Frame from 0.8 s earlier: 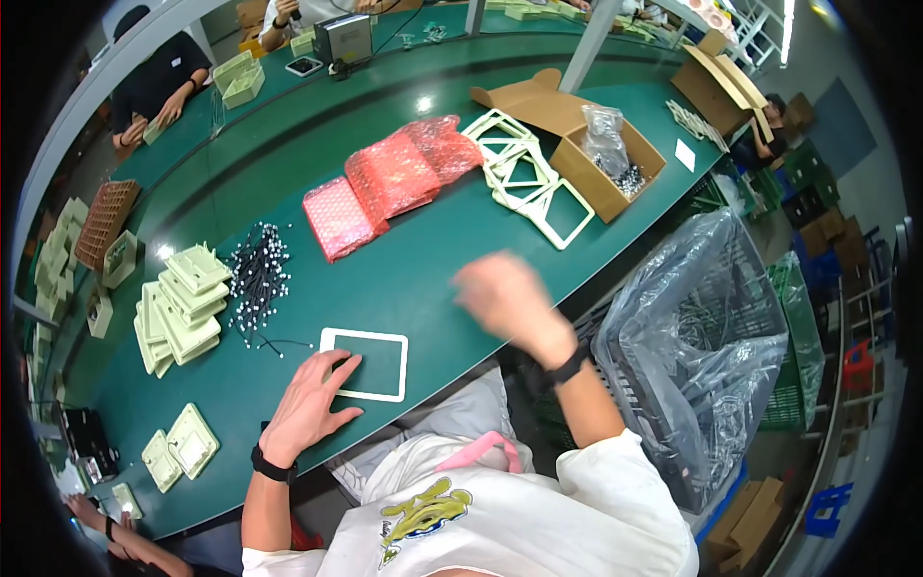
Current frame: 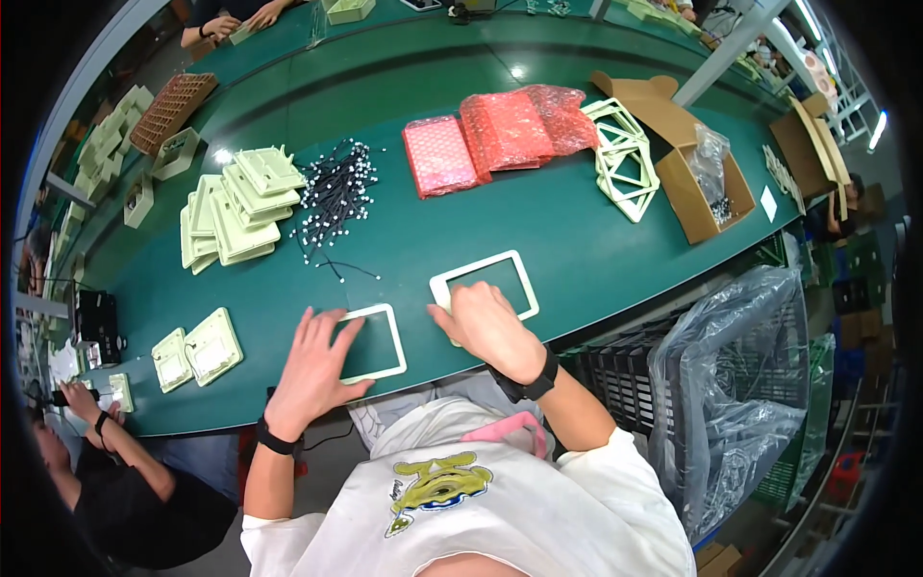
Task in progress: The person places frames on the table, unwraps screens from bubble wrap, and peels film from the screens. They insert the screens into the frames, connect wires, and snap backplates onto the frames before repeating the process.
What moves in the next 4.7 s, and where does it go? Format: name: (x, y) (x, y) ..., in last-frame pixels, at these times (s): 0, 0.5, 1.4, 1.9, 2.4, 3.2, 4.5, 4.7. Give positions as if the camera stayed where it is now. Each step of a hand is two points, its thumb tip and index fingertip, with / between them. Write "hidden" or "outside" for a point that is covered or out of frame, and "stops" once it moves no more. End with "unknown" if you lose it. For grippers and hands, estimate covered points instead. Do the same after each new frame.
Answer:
pink bubble wrap: (498, 136) (492, 133) (498, 96) (524, 122) stops
white screen panel: hidden hidden (427, 150) (444, 147) (444, 177) (414, 266) (476, 283) (473, 289)
white screen panel: hidden hidden hidden hidden (444, 177) (407, 266) (371, 311) (398, 325)
left hand: (362, 383)/(360, 320) (424, 171)/(405, 148) (421, 148)/(404, 141) (429, 152)/(416, 148) (430, 145)/(425, 127) (430, 295)/(401, 231) (372, 291)/(395, 266) (389, 323)/(409, 286)
right hand: (435, 317)/(463, 314) (483, 130)/(501, 127) (536, 37)/(541, 37) (483, 169)/(462, 145) (483, 183)/(436, 128) (428, 312)/(408, 251) (508, 319)/(470, 256) (510, 311)/(462, 278)

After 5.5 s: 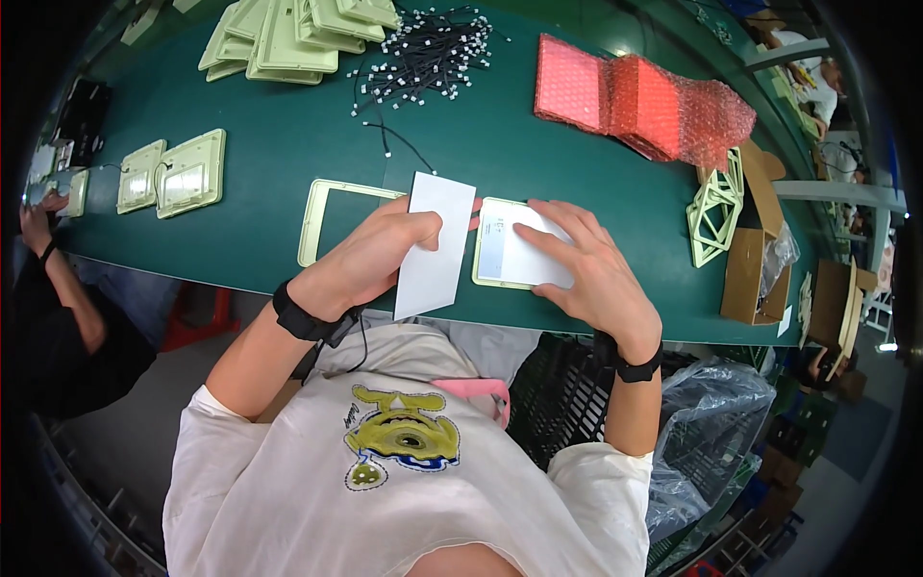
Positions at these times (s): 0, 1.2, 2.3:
white screen panel: (526, 245) (527, 250) (506, 246)
white screen panel: (434, 245) (443, 264) (376, 269)
left hand: (437, 239)/(473, 210) (439, 263)/(477, 221) (403, 278)/(427, 199)
right hand: (549, 290)/(520, 229) (513, 294)/(511, 233) (432, 320)/(414, 234)

